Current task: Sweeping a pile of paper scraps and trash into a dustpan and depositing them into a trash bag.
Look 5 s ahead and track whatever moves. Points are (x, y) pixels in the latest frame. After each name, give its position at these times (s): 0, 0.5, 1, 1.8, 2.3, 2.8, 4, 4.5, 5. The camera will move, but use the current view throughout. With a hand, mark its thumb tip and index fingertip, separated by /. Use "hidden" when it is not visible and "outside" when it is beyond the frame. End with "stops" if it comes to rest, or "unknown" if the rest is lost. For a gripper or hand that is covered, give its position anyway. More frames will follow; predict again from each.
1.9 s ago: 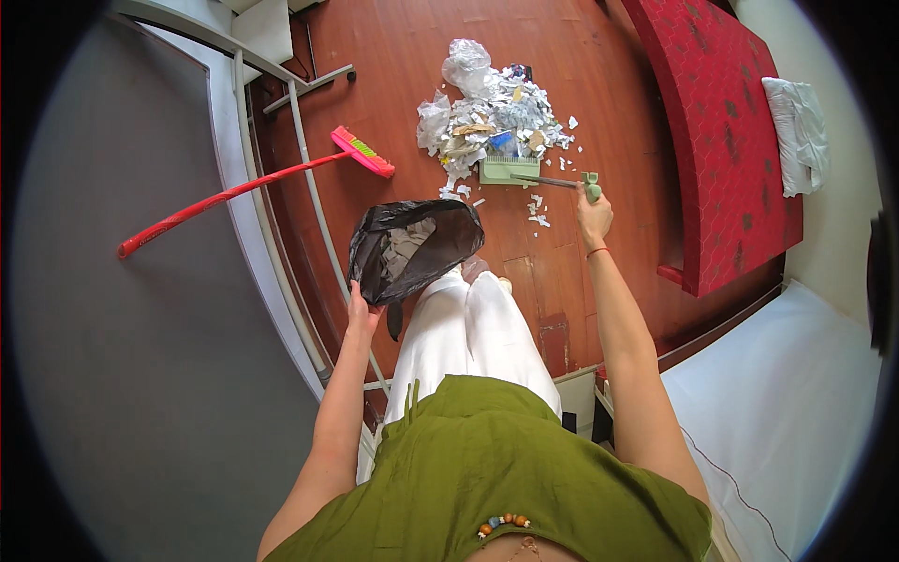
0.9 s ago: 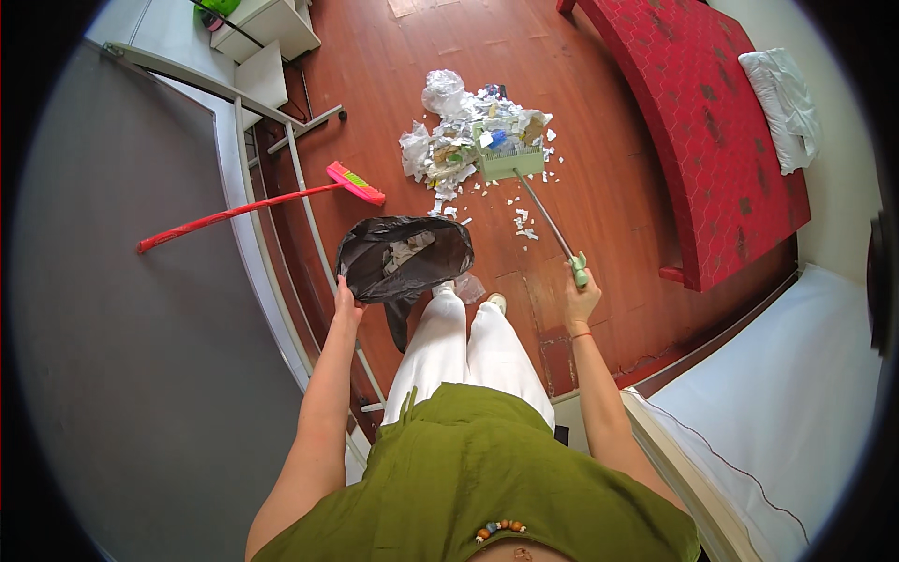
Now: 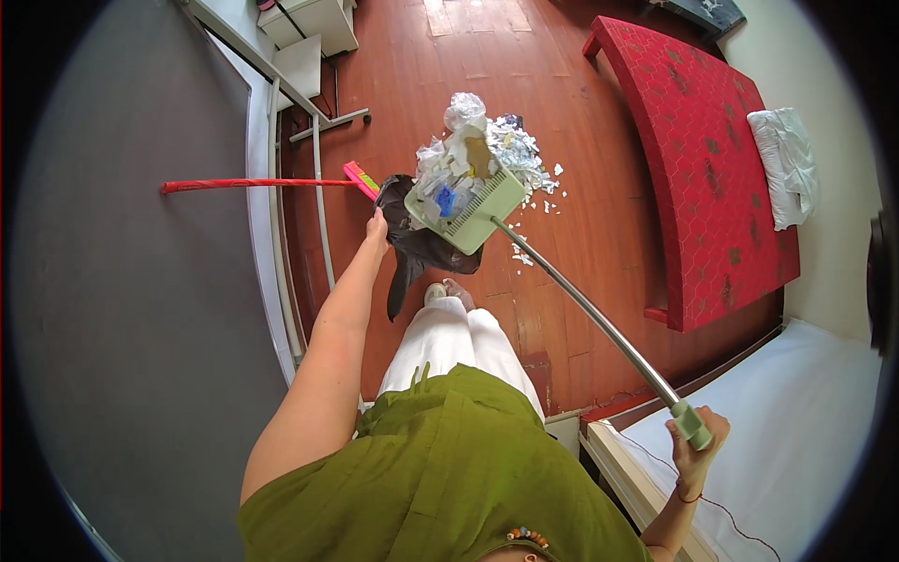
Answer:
green long-handled dustpan: (479, 214) (464, 194) (448, 200) (399, 226) (402, 230) (436, 217) (454, 220) (408, 243) (418, 215)
black trash bag: (419, 243) (423, 230) (418, 234) (424, 245) (425, 247) (425, 242) (392, 277) (368, 289) (368, 281)
left hand: (377, 204)/(389, 209) (364, 174)/(386, 176) (379, 179)/(397, 177) (388, 224)/(392, 228) (388, 236)/(393, 239) (384, 238)/(389, 242) (336, 306)/(353, 307) (321, 323)/(335, 324) (324, 328)/(338, 330)
right hand: (665, 421)/(686, 431) (661, 464)/(680, 464) (607, 373)/(617, 374) (505, 376)/(518, 388) (510, 375)/(520, 385) (548, 373)/(556, 377) (503, 251)/(512, 267) (412, 239)/(416, 253) (451, 150)/(453, 161)

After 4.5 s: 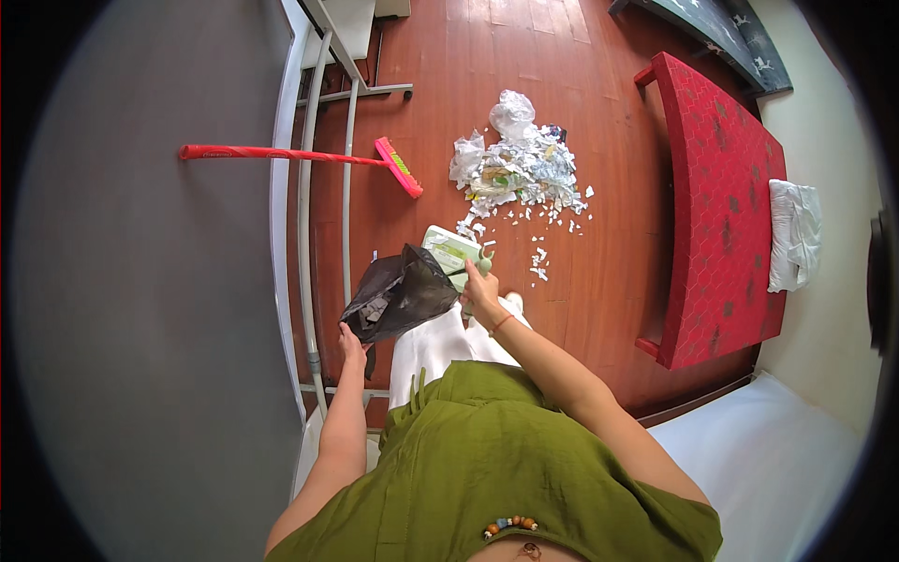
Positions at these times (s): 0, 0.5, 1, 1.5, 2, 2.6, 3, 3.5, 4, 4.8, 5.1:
green long-handled dustpan: (452, 253) (466, 224) (495, 178) (497, 172) (483, 161) (479, 175) (445, 155) (445, 155) (445, 155) (504, 157) (516, 173)
black trash bag: (400, 294) (396, 295) (410, 270) (411, 261) (418, 258) (415, 233) stops
red broom with pink head: (298, 155) (298, 155) (298, 155) (298, 155) (298, 155) (298, 155) (298, 155) (292, 163) (460, 153) (572, 200) (559, 243)
pile of paper scraps: (525, 173) (525, 173) (525, 173) (525, 173) (525, 173) (525, 173) (525, 173) (525, 173) (525, 173) (525, 173) (549, 182)
balled-up translucent plastic bag: (511, 112) (511, 112) (511, 112) (511, 112) (511, 112) (511, 112) (511, 112) (511, 112) (511, 112) (500, 127) (465, 164)
left hand: (338, 319)/(352, 320) (343, 326)/(354, 326) (359, 291)/(370, 295) (344, 280)/(354, 283) (365, 278)/(378, 281) (336, 271)/(351, 257) (345, 291)/(358, 296) (355, 273)/(361, 272) (411, 216)/(414, 216) (519, 189)/(509, 188) (531, 176)/(525, 176)
right hand: (466, 257)/(468, 272) (521, 169)/(522, 183) (583, 125)/(585, 131) (563, 150)/(565, 161) (495, 150)/(493, 164) (497, 202)/(502, 218) (445, 138)/(445, 146) (296, 140)/(293, 156) (433, 117)/(440, 116) (589, 232)/(594, 239) (592, 283)/(596, 290)

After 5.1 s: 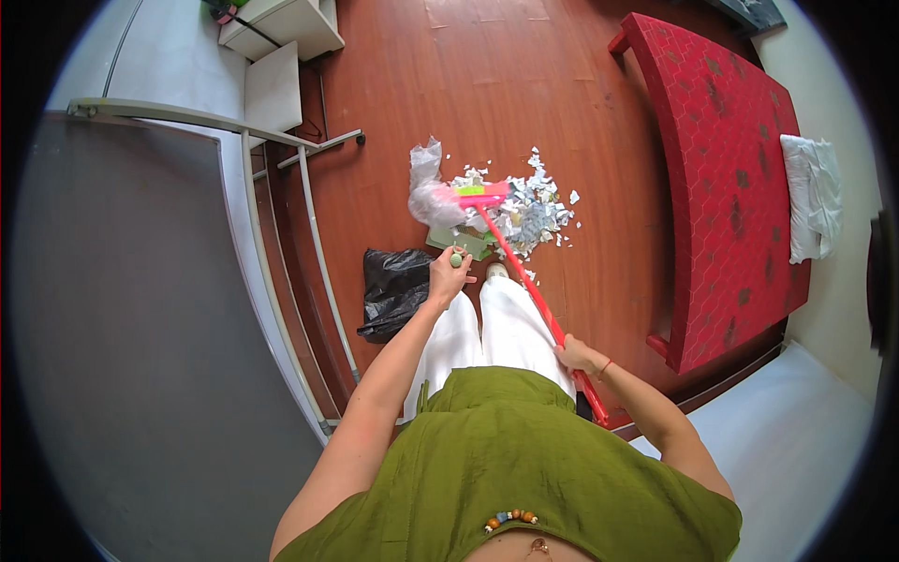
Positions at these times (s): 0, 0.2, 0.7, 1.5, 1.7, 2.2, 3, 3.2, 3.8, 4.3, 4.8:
red broom with pink head: (531, 288) (529, 299) (580, 251) (549, 287) (559, 273) (435, 173) (227, 202) (232, 200) (263, 207) stops
pile of paper scraps: (520, 211) (524, 213) (519, 217) (522, 221) (500, 216) stops
balled-up translucent plastic bag: (433, 204) (412, 223) (409, 234) stops
left hand: (470, 254)/(466, 253) (472, 258)/(467, 254) (462, 261)/(461, 254) (462, 254)/(460, 247) (458, 268)/(455, 261) (467, 279)/(460, 269) (402, 313)/(396, 310) (380, 310)/(373, 307) (402, 313)/(402, 309) (383, 303)/(378, 302) (392, 310)/(382, 309)
right hand: (555, 347)/(564, 348) (558, 358)/(564, 360) (588, 298)/(592, 308) (568, 348)/(577, 347) (575, 324)/(585, 325) (414, 184)/(430, 187) (194, 209)/(196, 216) (203, 207)/(198, 218) (556, 243)/(554, 246) (458, 317)/(456, 324) (473, 322)/(471, 324)

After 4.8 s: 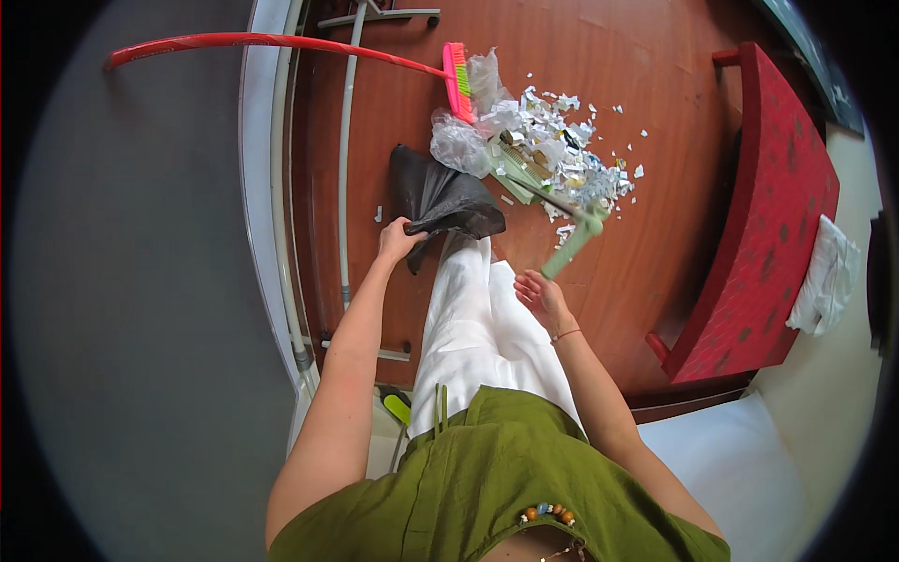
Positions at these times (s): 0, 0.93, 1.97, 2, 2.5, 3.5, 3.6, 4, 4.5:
green long-handled dustpan: (517, 173) (517, 173) (517, 173) (517, 173) (517, 173) (535, 210) (537, 217) (575, 250) (537, 270)
black trash bag: (444, 202) (416, 242) (438, 220) (445, 220) (433, 216) (450, 216) (447, 213) (458, 210) (443, 223)
left hand: (423, 226)/(407, 222) (329, 213)/(340, 213) (400, 225)/(405, 237) (408, 224)/(413, 239) (414, 227)/(412, 231) (410, 228)/(426, 221) (413, 224)/(426, 208) (431, 200)/(439, 171) unknown
right hand: (531, 270)/(524, 271) (448, 262)/(450, 261) (455, 244)/(456, 248) (451, 235)/(449, 239) (474, 216)/(469, 209) (559, 370)/(562, 362) (553, 395)/(559, 387) (565, 494)/(572, 485) (542, 526)/(550, 516)

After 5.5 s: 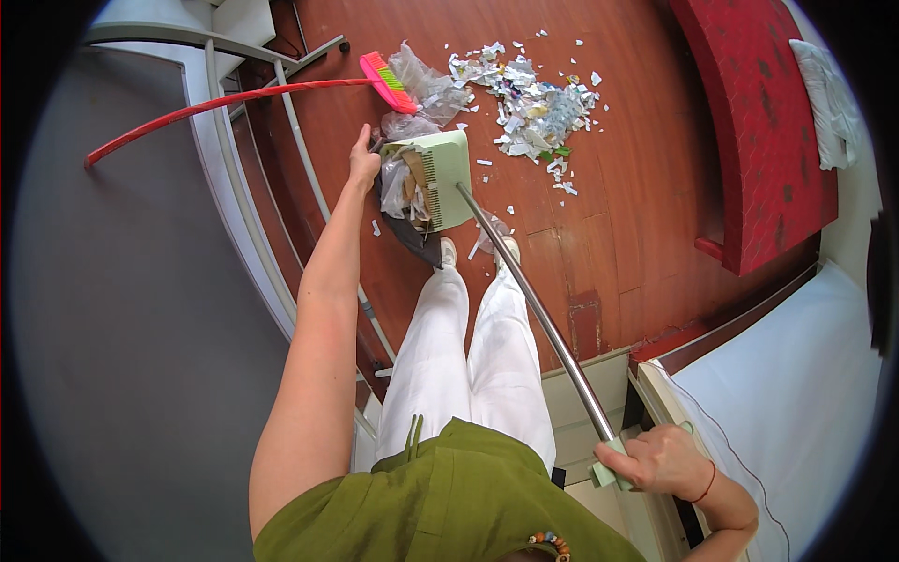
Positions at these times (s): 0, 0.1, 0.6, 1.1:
green long-handled dustpan: (441, 180) (447, 179) (397, 209) (361, 234)
black trash bag: (407, 233) (416, 233) (384, 216) (393, 202)
left hand: (373, 156)/(365, 123) (382, 160)/(380, 124) (383, 186)/(393, 169) (366, 224)/(374, 195)
right hand: (629, 461)/(602, 452) (626, 449)/(601, 440) (621, 457)/(580, 415) (472, 345)/(453, 305)

